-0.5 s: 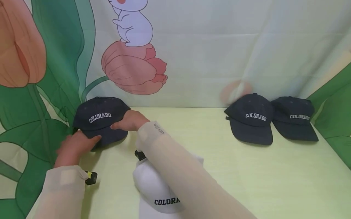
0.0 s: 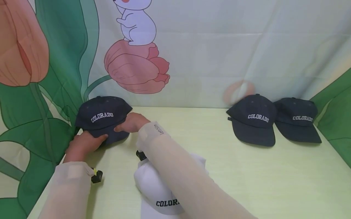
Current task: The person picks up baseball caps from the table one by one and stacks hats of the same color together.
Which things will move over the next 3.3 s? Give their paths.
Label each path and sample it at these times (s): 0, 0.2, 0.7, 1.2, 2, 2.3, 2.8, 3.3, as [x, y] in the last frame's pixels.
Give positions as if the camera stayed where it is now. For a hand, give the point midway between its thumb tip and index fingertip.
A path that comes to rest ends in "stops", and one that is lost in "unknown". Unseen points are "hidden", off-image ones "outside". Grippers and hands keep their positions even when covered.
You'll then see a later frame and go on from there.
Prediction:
navy COLORADO baseball cap: [104, 119] [104, 119] [107, 121] [114, 125] [117, 129] [116, 127] [117, 114] [135, 102]
left hand: [104, 131] [104, 130] [108, 132] [112, 136] [106, 138] [107, 135] [106, 123] [122, 112]
right hand: [124, 123] [125, 123] [125, 125] [127, 126] [134, 124] [135, 125] [138, 116] [158, 105]

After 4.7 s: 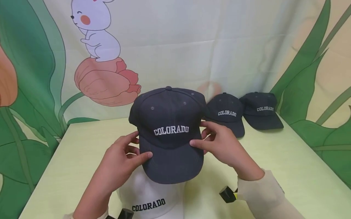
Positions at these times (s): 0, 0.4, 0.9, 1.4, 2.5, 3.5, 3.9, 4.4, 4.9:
navy COLORADO baseball cap: [169, 133] [188, 147] [207, 163] [218, 176] [220, 184] [217, 187] [207, 185] stops
left hand: [146, 137] [163, 148] [182, 162] [195, 174] [197, 182] [201, 190] [193, 192] [191, 196] [191, 195]
right hand: [188, 131] [204, 144] [220, 159] [227, 169] [225, 180] [221, 185] [214, 182] [214, 182] [216, 184]

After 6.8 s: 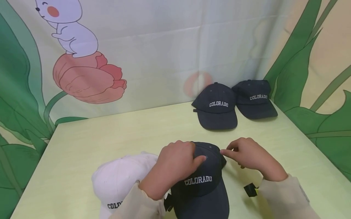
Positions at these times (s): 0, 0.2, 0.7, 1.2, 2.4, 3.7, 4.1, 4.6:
left hand: [192, 154] [194, 150] [199, 140] [196, 131] [196, 122] [199, 119] [201, 119] [203, 121]
right hand: [213, 148] [213, 144] [215, 130] [218, 124] [223, 120] [223, 117] stops

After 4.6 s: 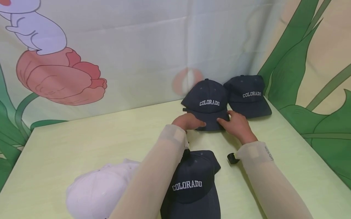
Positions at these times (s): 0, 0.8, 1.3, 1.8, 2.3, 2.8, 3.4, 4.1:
navy COLORADO baseball cap: [207, 105] [206, 105] [206, 106] [207, 101] [208, 98] [209, 94] [209, 97] [205, 106]
left hand: [193, 121] [191, 118] [187, 118] [184, 112] [183, 110] [181, 108] [179, 112] [176, 121]

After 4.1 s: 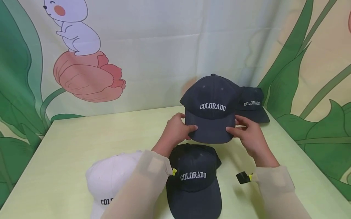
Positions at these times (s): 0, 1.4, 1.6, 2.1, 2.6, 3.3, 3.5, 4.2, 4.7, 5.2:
navy COLORADO baseball cap: [211, 108] [201, 131] [198, 136] [195, 150] [194, 160] [192, 172] [193, 175] [195, 172] [196, 174] [194, 180]
left hand: [185, 120] [176, 143] [175, 145] [171, 157] [171, 168] [170, 180] [171, 183] [173, 179] [173, 181] [173, 188]
right hand: [220, 120] [212, 140] [211, 144] [208, 155] [208, 163] [207, 173] [207, 176] [211, 172] [210, 176] [208, 182]

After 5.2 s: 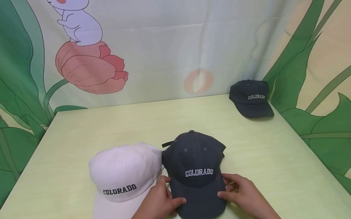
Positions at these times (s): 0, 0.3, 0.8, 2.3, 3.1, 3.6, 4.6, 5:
navy COLORADO baseball cap: [196, 173] [195, 174] [193, 173] [200, 159] stops
left hand: [175, 180] [174, 183] [177, 186] [203, 185] [238, 160] [247, 149] [243, 133] [242, 126]
right hand: [210, 175] [209, 175] [207, 176] [219, 163] [231, 136] [229, 126] [239, 116] [244, 113]

